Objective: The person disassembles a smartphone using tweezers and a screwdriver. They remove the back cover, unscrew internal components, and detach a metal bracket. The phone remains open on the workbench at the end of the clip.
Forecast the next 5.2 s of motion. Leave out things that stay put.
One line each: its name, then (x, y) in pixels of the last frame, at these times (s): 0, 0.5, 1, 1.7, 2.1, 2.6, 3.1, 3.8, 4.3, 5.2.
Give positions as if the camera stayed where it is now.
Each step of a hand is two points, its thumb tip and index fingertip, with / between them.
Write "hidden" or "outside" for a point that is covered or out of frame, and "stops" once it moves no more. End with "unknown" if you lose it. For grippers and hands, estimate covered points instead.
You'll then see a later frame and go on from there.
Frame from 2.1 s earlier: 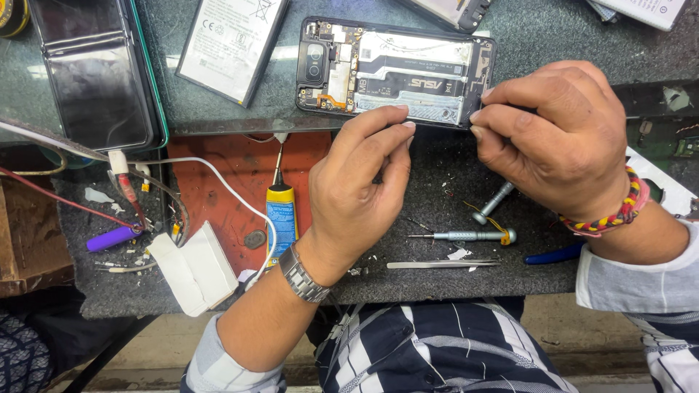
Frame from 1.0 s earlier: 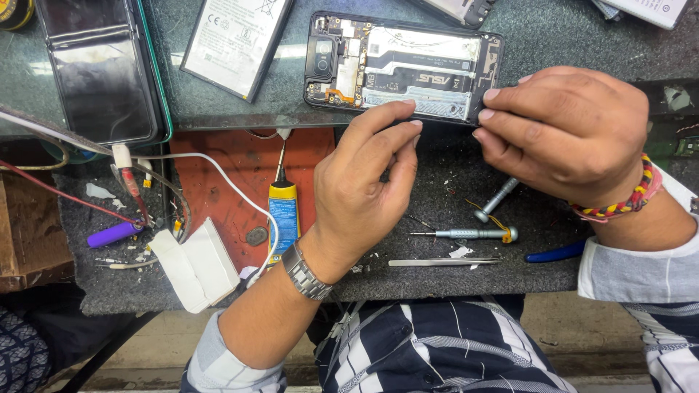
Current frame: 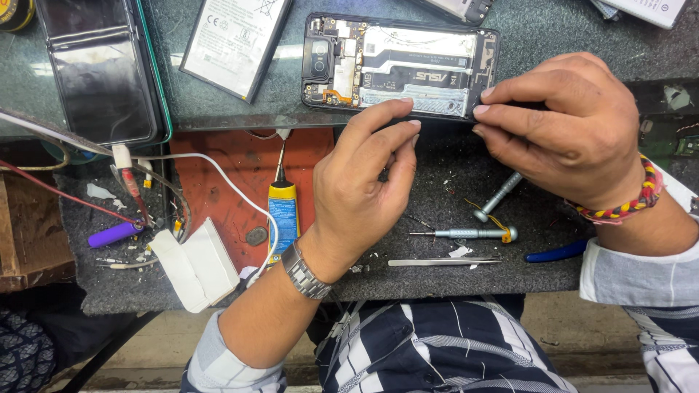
silver-blue precision screwdriver: (500, 195) (500, 195) (500, 195) (497, 201) (580, 132) (608, 62) (602, 65) (589, 68) (556, 68) (557, 67)
left hand: (412, 141)/(413, 126) (413, 141)/(414, 126) (415, 141)/(416, 126) (412, 140)/(415, 123) (432, 156)/(454, 116) (438, 157)/(460, 107) stops
right hand: (481, 125)/(485, 114) (480, 125)/(484, 110) (484, 125)/(489, 109) (514, 203)/(502, 189) (551, 148)/(534, 124) (608, 77)/(606, 42) (598, 79)/(603, 43) (550, 78)/(570, 30) (521, 110)/(530, 52) (530, 102)/(545, 58)

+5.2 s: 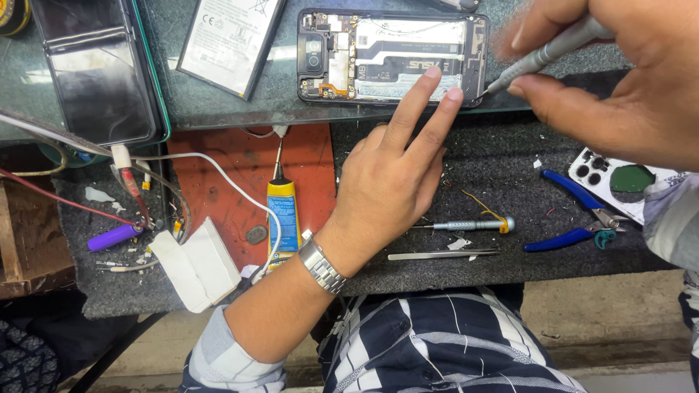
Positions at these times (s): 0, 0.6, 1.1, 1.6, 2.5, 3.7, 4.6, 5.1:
opened ASUS smartphone: (393, 58) (393, 58) (393, 58) (393, 58) (391, 62) (391, 73) stops
silver-blue precision screwdriver: (546, 55) (554, 62) hidden hidden (510, 159) hidden hidden (577, 62)
left hand: (434, 153)/(452, 98) (433, 154)/(451, 99) (427, 155)/(450, 100) (434, 152)/(450, 99) (437, 153)/(445, 104) (434, 151)/(441, 119) stops
right hand: (521, 91)/(535, 48) (527, 90)/(528, 57) (465, 193)/(465, 175) (454, 182)/(468, 175) (481, 162)/(489, 149) (500, 100)/(486, 83) (576, 56)/(554, 45) (655, 56)/(620, 28)

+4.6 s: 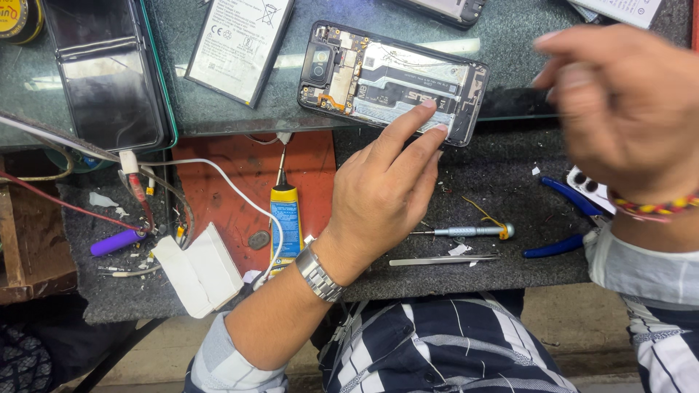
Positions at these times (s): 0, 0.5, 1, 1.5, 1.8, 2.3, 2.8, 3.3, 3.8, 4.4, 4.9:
silver-blue precision screwdriver: hidden (574, 73) (556, 67) (573, 43) (569, 40) (563, 53) (566, 141) (529, 156) (451, 221) (446, 238) (458, 224)
silver screwdriver with yellow tape: (464, 231) (464, 231) (464, 231) (464, 231) (464, 231) (464, 231) (464, 231) (464, 231) (459, 233) (456, 185) (456, 185)
left hand: (436, 159)/(442, 128) (436, 159)/(443, 128) (436, 159)/(441, 130) (437, 159)/(441, 130) (437, 159)/(441, 130) (436, 159)/(441, 130) (433, 160)/(448, 119) (426, 153)/(437, 114) (382, 133)/(384, 126) (387, 133)/(389, 125) (395, 133)/(396, 127)
right hand: (572, 67)/(551, 56) (648, 67)/(614, 40) (584, 68)/(573, 32) (539, 76)/(548, 38) (533, 75)/(549, 36) (546, 77)/(562, 51) (547, 153)/(575, 54) (528, 172)/(517, 128) (467, 253)/(442, 219) (447, 253)/(430, 234) (463, 233)/(458, 219)

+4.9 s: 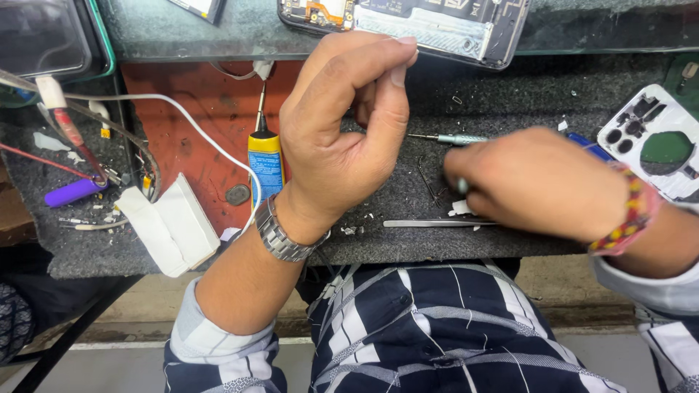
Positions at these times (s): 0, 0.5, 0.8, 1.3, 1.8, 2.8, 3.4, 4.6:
opened ASUS smartphone: (406, 7) (406, 7) outside (436, 11) (412, 20) (403, 35) (397, 54) (400, 63)
silver-blue precision screwdriver: (463, 186) (527, 113) (532, 108) (549, 98) (519, 116) (510, 125) (499, 142) (503, 142)
left hand: (399, 67)/(401, 58) (417, 82)/(417, 22) (435, 88)/(424, 48) (436, 110)/(425, 59) (337, 83)/outside (348, 80)/outside (358, 73)/outside (362, 81)/(305, 12)
right hand: (468, 196)/(464, 180) (502, 147)/(504, 108) (489, 141)/(494, 106) (507, 104)/(477, 99) (459, 135)/(448, 116) (449, 147)/(437, 129) (442, 158)/(436, 131) (444, 154)/(439, 123)

